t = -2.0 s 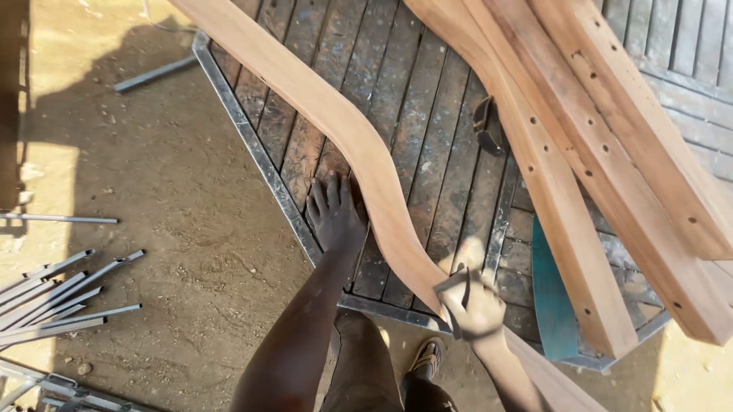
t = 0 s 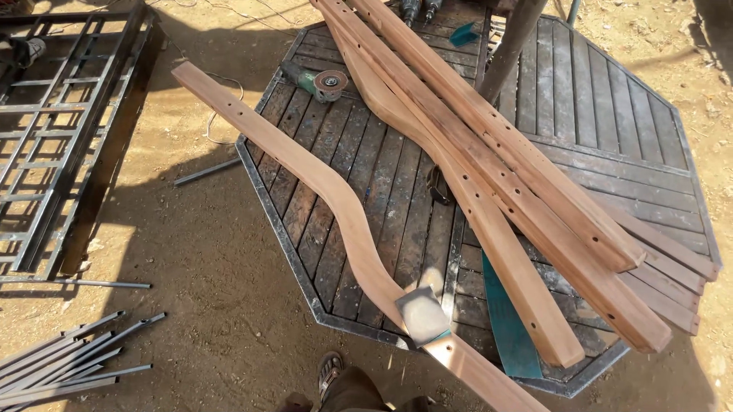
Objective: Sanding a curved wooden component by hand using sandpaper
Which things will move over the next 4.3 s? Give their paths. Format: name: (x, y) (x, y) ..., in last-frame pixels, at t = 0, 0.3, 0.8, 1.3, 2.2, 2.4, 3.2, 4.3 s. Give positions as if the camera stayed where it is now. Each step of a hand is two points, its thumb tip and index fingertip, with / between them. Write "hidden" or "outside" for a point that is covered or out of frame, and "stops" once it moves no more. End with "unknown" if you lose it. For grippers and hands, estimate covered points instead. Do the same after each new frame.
folded dark sandpaper with teal backing: (424, 316) (424, 316) (417, 313) (413, 315) (373, 271) (423, 316) (364, 255) (364, 244)
left hand: outside (308, 381)/(302, 389) (342, 297)/(338, 282) (346, 280)/(337, 269) (351, 279)/(335, 271) (345, 282)/(335, 271) stops

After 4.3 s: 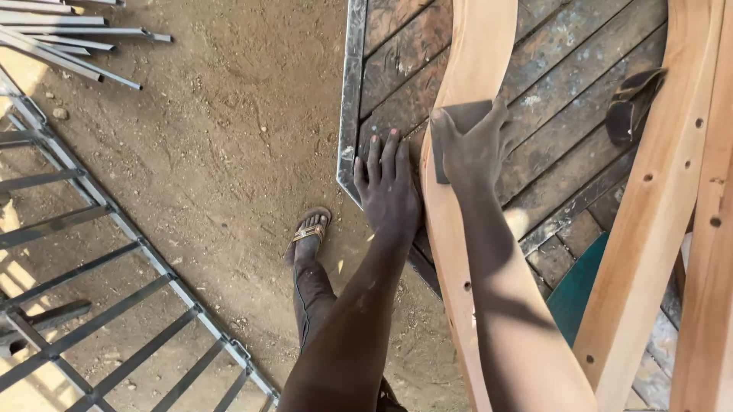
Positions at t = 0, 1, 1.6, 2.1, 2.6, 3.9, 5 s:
folded dark sandpaper with teal backing: (462, 132) (456, 194) (462, 214) (463, 185) (452, 201) (479, 307) (470, 265)
right hand: (440, 129)/(495, 114) (432, 184)/(487, 163) (442, 202)/(497, 178) (449, 168)/(502, 150) (439, 184)/(493, 160) (498, 282)/(502, 270) (456, 246)/(480, 239)

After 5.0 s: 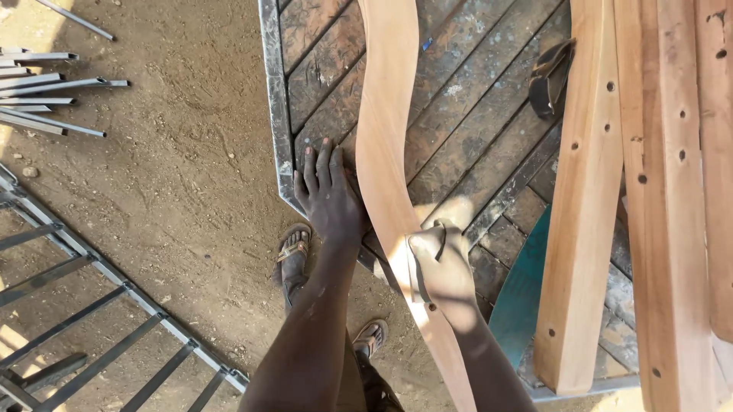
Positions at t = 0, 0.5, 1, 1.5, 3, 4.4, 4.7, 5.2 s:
folded dark sandpaper with teal backing: (425, 257) (424, 242) (421, 226) (413, 194) (427, 332) outside (477, 405) (426, 331)
left hand: (346, 175)/(342, 154) (345, 176)/(340, 154) (345, 177)/(340, 155) (346, 178)/(340, 154) (348, 208)/(338, 184) (367, 234)/(350, 220) (364, 235)/(348, 219) (361, 228)/(347, 213)
right hand: (404, 241)/(430, 231) (406, 228)/(431, 228) (404, 197)/(437, 189) (383, 155)/(421, 142) (400, 345)/(410, 311) (460, 405)/(463, 401) outside/(468, 402) (414, 353)/(411, 322)

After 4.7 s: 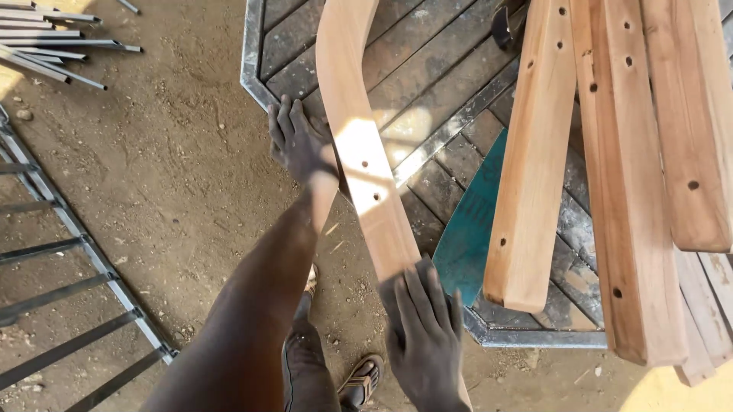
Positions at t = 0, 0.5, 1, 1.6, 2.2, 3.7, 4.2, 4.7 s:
folded dark sandpaper with teal backing: (408, 292) (356, 189) (408, 289) (406, 318) (392, 257) (372, 199) (379, 234) (387, 231)
left hand: (314, 123)/(299, 100) (315, 126)/(301, 105) (363, 208)/(358, 206) (395, 299)/(370, 287) (391, 298)/(388, 269) (364, 236)/(365, 214) (381, 276)/(384, 242) (388, 258)/(393, 230)
right hand: (387, 324)/(397, 284) (341, 214)/(342, 179) (423, 286)/(430, 254) (394, 390)/(402, 326) (403, 288)/(398, 259) (408, 219)/(384, 200) (389, 240)/(371, 213) (408, 254)/(389, 231)

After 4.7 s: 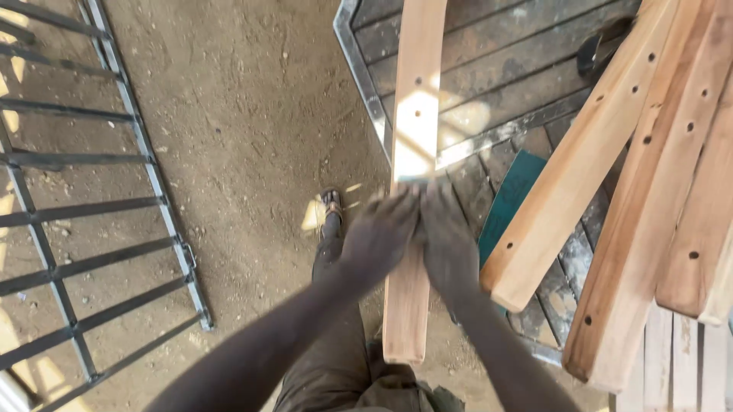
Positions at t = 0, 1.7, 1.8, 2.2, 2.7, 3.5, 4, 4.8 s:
folded dark sandpaper with teal backing: (419, 204) (412, 97) (420, 55) (430, 77) outside (433, 79) (433, 69) (432, 63)
left hand: (411, 226)/(425, 205) (384, 108)/(402, 79) (408, 88)/(421, 55) (419, 103)/(425, 59) outside (424, 112)/(431, 80) (429, 99)/(434, 64) (428, 98)/(436, 64)
right hand: (431, 228)/(422, 204) (415, 121)/(415, 100) (424, 85)/(421, 71) (420, 112)/(421, 75) (434, 1)/outside (424, 117)/(432, 70) (430, 117)/(433, 68) (428, 117)/(429, 88)

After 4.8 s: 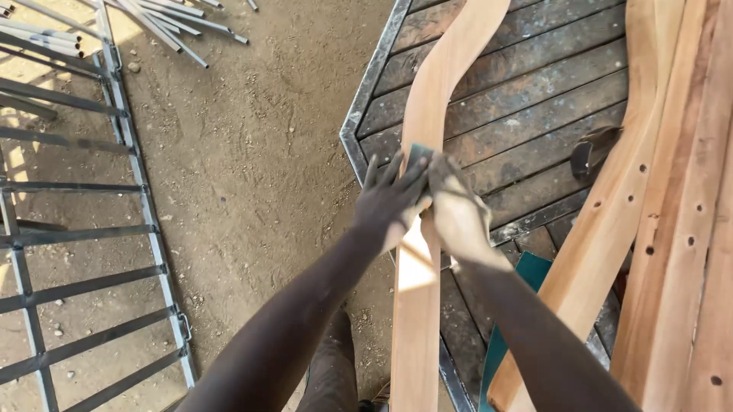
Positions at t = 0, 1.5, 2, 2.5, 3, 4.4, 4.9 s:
folded dark sandpaper with teal backing: (425, 172) (419, 214) (421, 197) (421, 162) (426, 159) (425, 135) (424, 220)
left hand: (422, 210)/(429, 178) (407, 205)/(392, 204) (414, 172)/(393, 178) (419, 137)/(396, 145) (420, 137)/(393, 148) (424, 104)/(392, 108) (399, 199)/(390, 202)
right hand: (423, 217)/(423, 189) (437, 197)/(444, 202) (437, 179)/(434, 192) (434, 140)/(433, 159) (436, 143)/(435, 160) (438, 111)/(433, 129) (435, 195)/(440, 213)

